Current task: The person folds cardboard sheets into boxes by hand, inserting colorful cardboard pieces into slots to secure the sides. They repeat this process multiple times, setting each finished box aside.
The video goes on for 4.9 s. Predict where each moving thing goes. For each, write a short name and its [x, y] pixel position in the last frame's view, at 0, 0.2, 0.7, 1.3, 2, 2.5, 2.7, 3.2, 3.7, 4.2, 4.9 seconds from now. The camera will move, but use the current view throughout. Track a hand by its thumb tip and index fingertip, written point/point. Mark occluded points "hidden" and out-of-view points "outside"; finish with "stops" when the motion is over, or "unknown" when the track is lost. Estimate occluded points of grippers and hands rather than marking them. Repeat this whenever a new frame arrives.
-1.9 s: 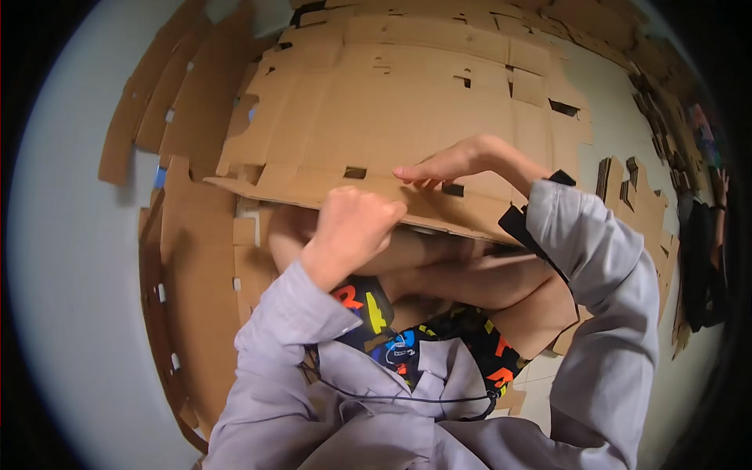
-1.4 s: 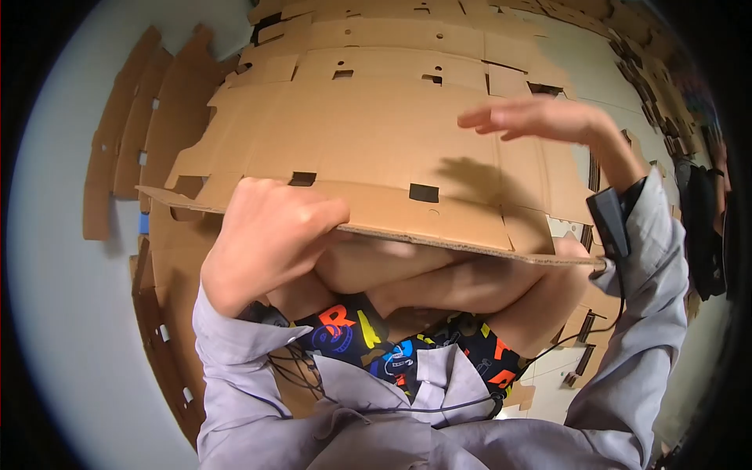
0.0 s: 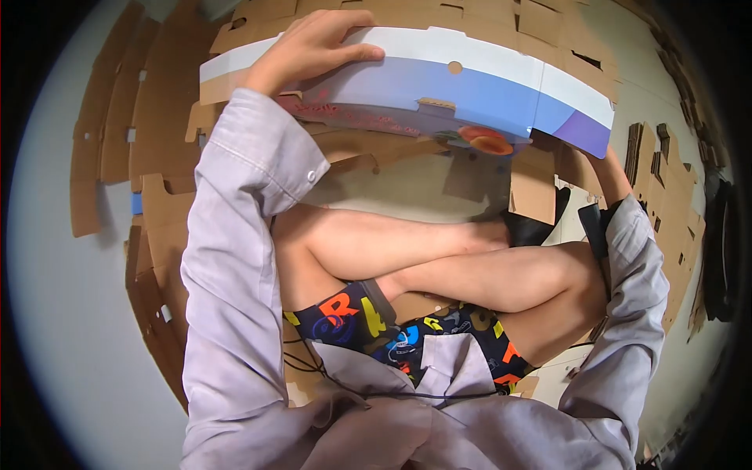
die-cut cardboard box sheet with peach print: [405, 82] [396, 84] [393, 64] [396, 47] [373, 83] [359, 82] [347, 108] [371, 82] [380, 60] [404, 55] [383, 51]
left hand: [382, 50]/[369, 33] [387, 47]/[372, 40] [371, 3]/[356, 12] [366, 16]/[354, 26] [408, 200]/[411, 181] [348, 280]/[337, 256] [257, 267]/[243, 235] [193, 138]/[232, 120] [220, 123]/[214, 117] [371, 61]/[352, 35] [364, 42]/[342, 18]
right hand: [550, 123]/[551, 95] [550, 117]/[550, 96] [539, 107]/[539, 99] outside [459, 379]/[465, 359] [463, 224]/[457, 213] [462, 207]/[458, 188] [468, 89]/[487, 57] [439, 27]/[460, 24] [447, 18]/[460, 21] [437, 3]/[455, 6]

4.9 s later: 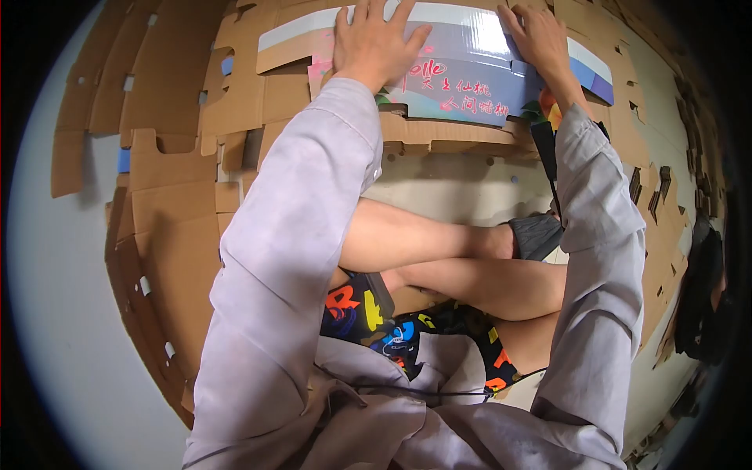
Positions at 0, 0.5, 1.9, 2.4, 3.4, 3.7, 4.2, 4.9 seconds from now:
die-cut cardboard box sheet with peach print: [437, 41] [442, 51] [451, 54] [449, 54] [454, 65] [458, 72] [459, 74] [461, 35]
left hand: [426, 28]/outside [426, 32]/[409, 6] [451, 77]/[436, 37] [451, 102]/[440, 54] [413, 141]/[448, 91] [410, 135]/[445, 92] [407, 132]/[442, 90] [431, 115]/[457, 51]
right hand: [503, 10]/[516, 17] [488, 19]/[516, 10] [457, 84]/[492, 50] [452, 140]/[493, 69] [514, 138]/[501, 95] [515, 137]/[498, 92] [526, 141]/[498, 88] [519, 144]/[533, 82]

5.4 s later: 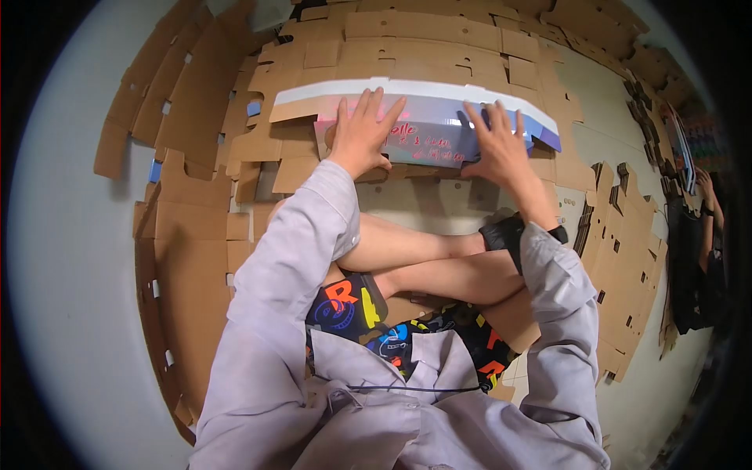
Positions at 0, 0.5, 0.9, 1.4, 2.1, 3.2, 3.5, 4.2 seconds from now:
die-cut cardboard box sheet with peach print: [417, 96] [421, 108] [425, 107] [424, 107] [432, 106] [668, 277] [614, 277] [623, 293]
left hand: [385, 164]/[404, 99] [383, 164]/[396, 131] [382, 161]/[394, 132] [275, 164]/[262, 163] [280, 152]/[294, 137] [469, 128]/[465, 123] [434, 170]/[434, 170] [385, 174]/[390, 173]
right hand: [474, 170]/[468, 104] [471, 167]/[473, 135] [470, 163]/[474, 137] [568, 191]/[566, 197] [577, 165]/[565, 165] [609, 380]/[610, 371] [576, 368]/[567, 359] [569, 331]/[569, 326]

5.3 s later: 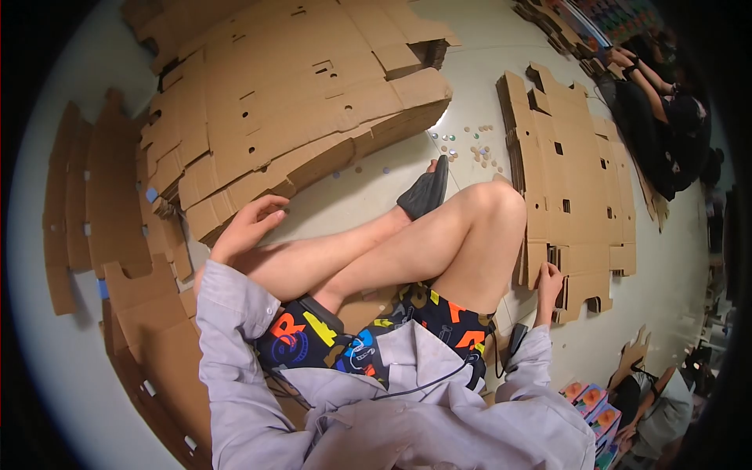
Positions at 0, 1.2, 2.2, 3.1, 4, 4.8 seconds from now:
die-cut cardboard box sheet with peach print: [578, 188] [577, 166] stops
die-cut cardboard box sheet with peach print: [277, 63] [266, 66] [264, 91] [288, 94] [292, 110] [302, 116]
left hand: [282, 213]/[287, 203] [246, 206]/[243, 171] [193, 238]/[191, 201] [279, 135]/[260, 108] [279, 126]/[258, 110] [277, 129]/[261, 116]
right hand: [545, 261]/[545, 264] [411, 164]/[396, 119] [419, 128]/[420, 120] [328, 103]/[342, 72] [334, 108]/[344, 84] [331, 106]/[339, 84]

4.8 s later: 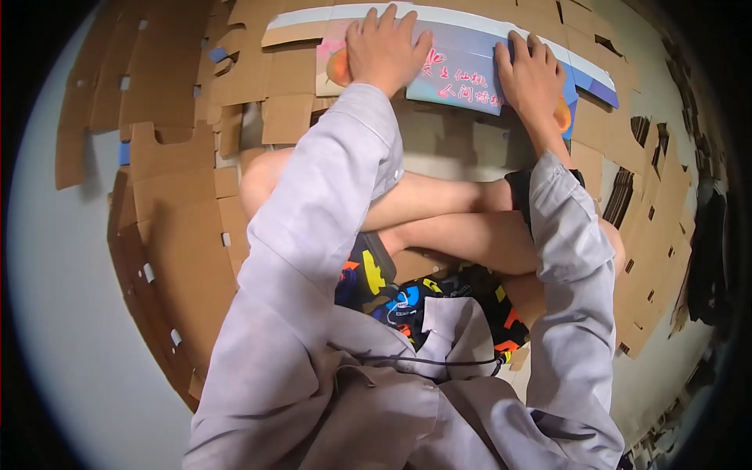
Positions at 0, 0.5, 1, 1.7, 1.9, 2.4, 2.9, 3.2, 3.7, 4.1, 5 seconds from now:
die-cut cardboard box sheet with peach print: [452, 35] [456, 24] [457, 22] [454, 29] [449, 28] [462, 25] [454, 32] [452, 44] [454, 26] [455, 23] outside
left hand: [427, 35]/[409, 12] [431, 52]/[411, 21] [355, 100]/[341, 6] [377, 92]/[382, 3] [381, 95]/[390, 10] [405, 102]/[446, 41] [388, 107]/[413, 86] [388, 114]/[400, 103] [396, 104]/[409, 47] [433, 63]/[423, 5] [385, 35]/[368, 0]
right hand: [499, 46]/[516, 29] [501, 52]/[523, 38] [584, 109]/[641, 73] [517, 127]/[544, 54] [520, 111]/[539, 36] [515, 123]/[531, 58] [520, 137]/[509, 100] [519, 146]/[508, 119] [521, 127]/[535, 73] [501, 67]/[528, 26] [582, 40]/[608, 29]

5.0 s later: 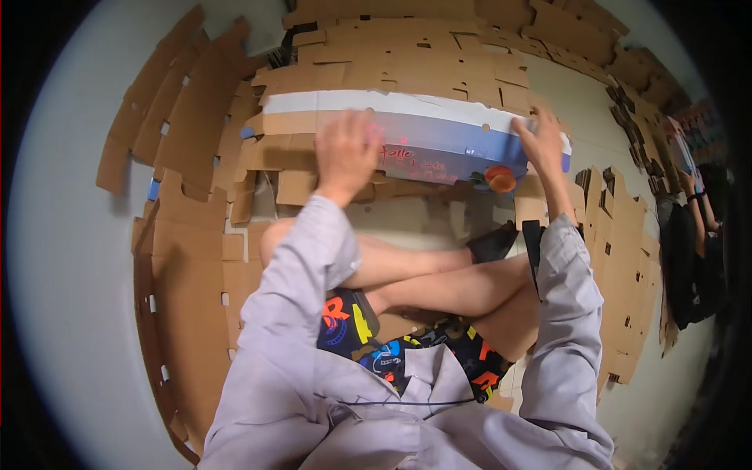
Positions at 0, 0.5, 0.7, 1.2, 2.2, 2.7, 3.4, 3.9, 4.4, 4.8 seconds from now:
die-cut cardboard box sheet with peach print: [411, 106] [417, 110] [420, 116] [417, 123] [400, 102] [413, 109] [417, 111] [415, 100] [427, 109] [423, 114]
left hand: [377, 136]/[367, 111] [339, 127]/[311, 110] [362, 133]/[312, 117] [359, 143]/[314, 126] [346, 171]/[347, 154] [341, 201]/[367, 189] [392, 222]/[396, 182] [385, 191]/[379, 188] [355, 153]/[368, 167] [371, 159]/[379, 158]
right hand: [508, 120]/[531, 104] [538, 155]/[528, 150] [534, 155]/[523, 161] [530, 152]/[520, 167] [292, 291]/[271, 253] [516, 188]/[528, 180] [526, 220]/[494, 186] [512, 179]/[509, 181] [494, 162]/[481, 164] [493, 164]/[487, 156]

